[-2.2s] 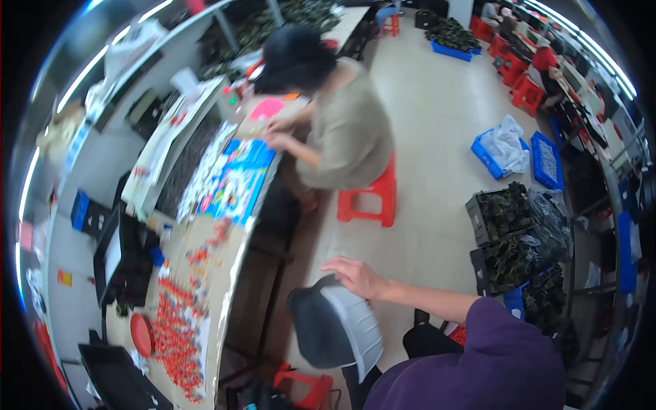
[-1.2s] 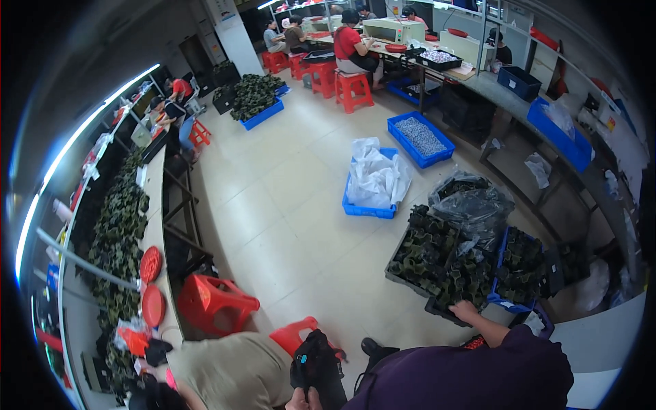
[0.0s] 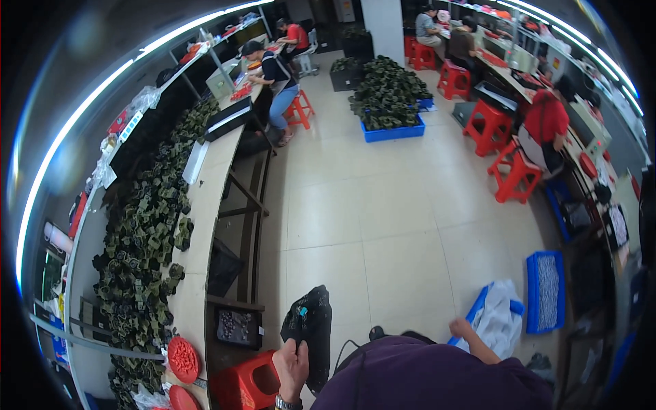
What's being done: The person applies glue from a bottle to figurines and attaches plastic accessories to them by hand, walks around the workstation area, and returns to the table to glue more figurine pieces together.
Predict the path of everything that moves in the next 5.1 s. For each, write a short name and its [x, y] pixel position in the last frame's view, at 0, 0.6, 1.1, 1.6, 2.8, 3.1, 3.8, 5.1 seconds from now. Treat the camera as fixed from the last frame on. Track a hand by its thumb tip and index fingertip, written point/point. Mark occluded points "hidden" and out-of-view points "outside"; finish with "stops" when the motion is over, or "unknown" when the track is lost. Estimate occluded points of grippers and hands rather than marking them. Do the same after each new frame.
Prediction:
black waist bag: [308, 328] [277, 168] [250, 138] [253, 130] [259, 127] [259, 133] [299, 188] outside
red figurine on blue base: hidden hidden hidden hidden [243, 107] [242, 93] [197, 184] outside
red figurine on blue base: hidden hidden hidden hidden hidden hidden [203, 179] outside
left hand: [304, 343]/[295, 356] [270, 174]/[265, 181] [251, 141]/[248, 144] [248, 132]/[247, 132] [257, 129]/[257, 127] [265, 128]/[267, 127] [303, 178]/[309, 172] outside
right hand: [452, 330]/[453, 331] [419, 202]/[422, 204] [278, 93]/[277, 94] [245, 96]/[241, 93] [242, 108]/[243, 106] [238, 91]/[238, 93] [195, 185]/[198, 186] outside

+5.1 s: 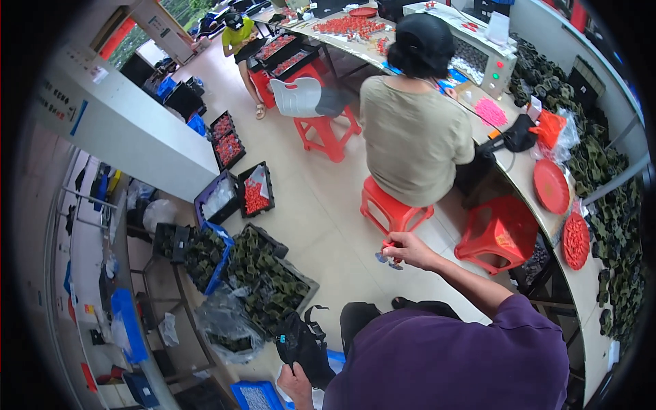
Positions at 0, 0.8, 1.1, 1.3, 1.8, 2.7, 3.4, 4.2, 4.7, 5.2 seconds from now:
black waist bag: [302, 346] [213, 125] [215, 84] [225, 69] [251, 32] outside [317, 20] stops
red figurine on blue base: [386, 249] [321, 89] [308, 60] [308, 54] [292, 72] [317, 60] [339, 39] [397, 51] [387, 35] [387, 36]
red figurine on blue base: [396, 260] [318, 95] [305, 65] [305, 58] [287, 75] [311, 61] [333, 39] [393, 52] [384, 37] [384, 36]
left hand: [296, 363]/[295, 374] [202, 131]/[196, 135] [205, 86]/[200, 90] [215, 70]/[210, 73] [245, 29]/[241, 30] outside [313, 15]/[312, 15] [310, 27]/[309, 26] [314, 46]/[313, 46] [317, 61]/[317, 61]
right hand: [385, 251]/[387, 249] [319, 87]/[319, 90] [308, 57]/[308, 60] [309, 52]/[309, 54] [298, 67]/[298, 70] [322, 56]/[323, 59] [341, 37]/[340, 39] [396, 50]/[400, 52] [386, 36]/[390, 35] [386, 37]/[389, 36]

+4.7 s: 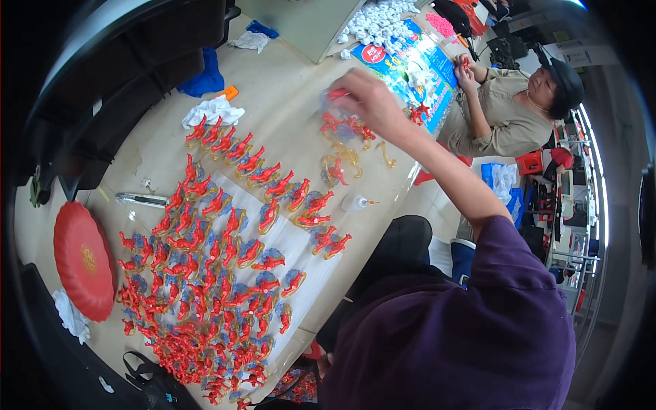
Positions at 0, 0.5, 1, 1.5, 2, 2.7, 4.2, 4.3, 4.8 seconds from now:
white glue bottle: [356, 203] [356, 203] [356, 203] [356, 203] [356, 203] [356, 203] [348, 194] [351, 195] [402, 279]
red figurine with yellow ribbon: [336, 170] [336, 170] [336, 170] [332, 176] [381, 145] [379, 286] [372, 291] [370, 291] [366, 300]
red figurine on blue base: [335, 96] [284, 112] [283, 106] stops
red figurine on blue base: [342, 109] [324, 108] [307, 108] stops
left hand: [279, 361]/[274, 364] [330, 322]/[325, 324] [375, 303]/[371, 303] [386, 286]/[383, 287] [398, 282]/[394, 280] [377, 293]/[368, 284] [367, 293]/[367, 297] [364, 294]/[366, 296] [357, 310]/[357, 306]
right hand: [335, 101]/[337, 88] [290, 114]/[285, 103] [369, 164]/[365, 157] [336, 169]/[330, 169] [375, 142]/[377, 140] [385, 275]/[389, 289] [344, 197]/[340, 175] [348, 199]/[343, 178] [401, 259]/[402, 268]

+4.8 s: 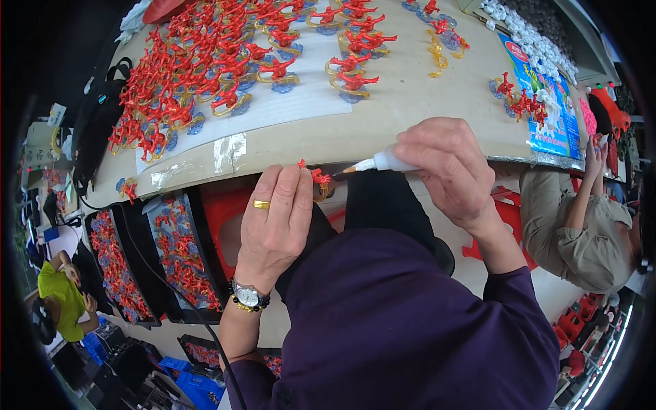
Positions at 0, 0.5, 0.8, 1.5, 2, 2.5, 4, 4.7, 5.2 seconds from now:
white glue bottle: [392, 160] [374, 175] [373, 177] [412, 155] [393, 175] [389, 175] [406, 200] [401, 217] [397, 223]
red figurine with yellow ribbon: [320, 180] [322, 187] [324, 189] [321, 187] [329, 182] [344, 180] [355, 181] [354, 184] [355, 188]
left hand: [298, 192]/[302, 171] [301, 198]/[305, 177] [304, 199]/[307, 178] [302, 196]/[305, 178] [331, 193]/[323, 173] [339, 193]/[325, 175] [349, 201]/[349, 174] [350, 205]/[349, 180] [351, 207]/[352, 187]
right hand: [412, 164]/[406, 145] [396, 183]/[386, 170] [395, 189]/[384, 174] [419, 161]/[415, 129] [352, 191]/[379, 156] [348, 200]/[346, 169] [367, 198]/[383, 166] [374, 198]/[379, 188] [373, 200]/[380, 194]

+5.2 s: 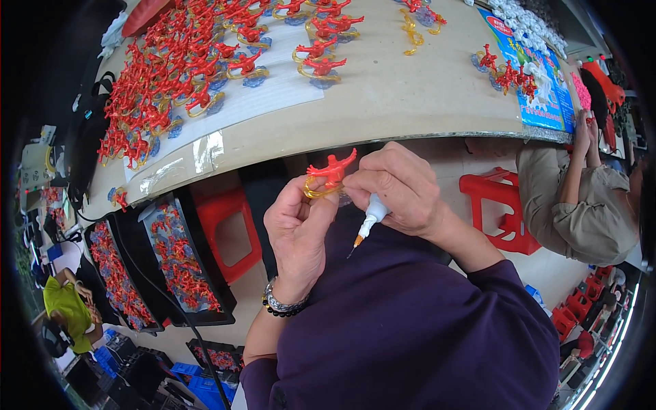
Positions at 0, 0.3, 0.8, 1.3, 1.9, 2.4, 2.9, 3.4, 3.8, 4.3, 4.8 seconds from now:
white glue bottle: [377, 208] [386, 202] [389, 186] [398, 185] [398, 190] [402, 219] [401, 224] [408, 235] [404, 218] [385, 187] [386, 210]
red figurine with yellow ribbon: [331, 174] [333, 176] [337, 184] [342, 186] [355, 192] [350, 203] [340, 211] [341, 220] [343, 211] [337, 193] [333, 204]
left hand: [330, 194]/[328, 175] [334, 200]/[329, 183] [337, 204]/[329, 182] [346, 209]/[316, 187] [345, 210]/[332, 188] [330, 203]/[333, 195] [316, 204]/[322, 200] [335, 219]/[331, 211] [333, 214]/[329, 200] [323, 195]/[315, 183] [320, 197]/[315, 187]
right hand: [351, 186]/[356, 178] [352, 189]/[358, 181] [349, 197]/[368, 137] [349, 197]/[374, 182] [355, 204]/[359, 161] [353, 208]/[362, 199] [355, 221]/[352, 212] [356, 223]/[351, 222] [351, 213]/[342, 209] [343, 192]/[336, 179] [340, 208]/[341, 199]

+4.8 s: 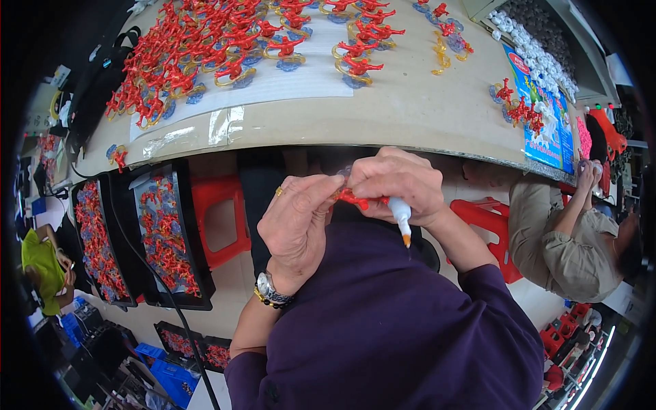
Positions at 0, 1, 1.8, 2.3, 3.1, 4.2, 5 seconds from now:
white glue bottle: [400, 210] [392, 224] [387, 171] [386, 188] [402, 178] [403, 172] [401, 189]
red figurine with yellow ribbon: [350, 196] [349, 193] [347, 171] [340, 189] [338, 165] [350, 148] [351, 155]
left hand: [336, 188]/[337, 176] [337, 193]/[334, 168] [352, 205]/[330, 162] [339, 223]/[320, 195] [314, 177]/[332, 162] [327, 153]/[348, 146] [329, 156]/[350, 151]
right hand: [353, 203]/[361, 191] [366, 205]/[368, 196] [343, 189]/[367, 153] [338, 207]/[364, 173] [364, 175]/[363, 143] [360, 161]/[367, 148] [357, 176]/[366, 156]

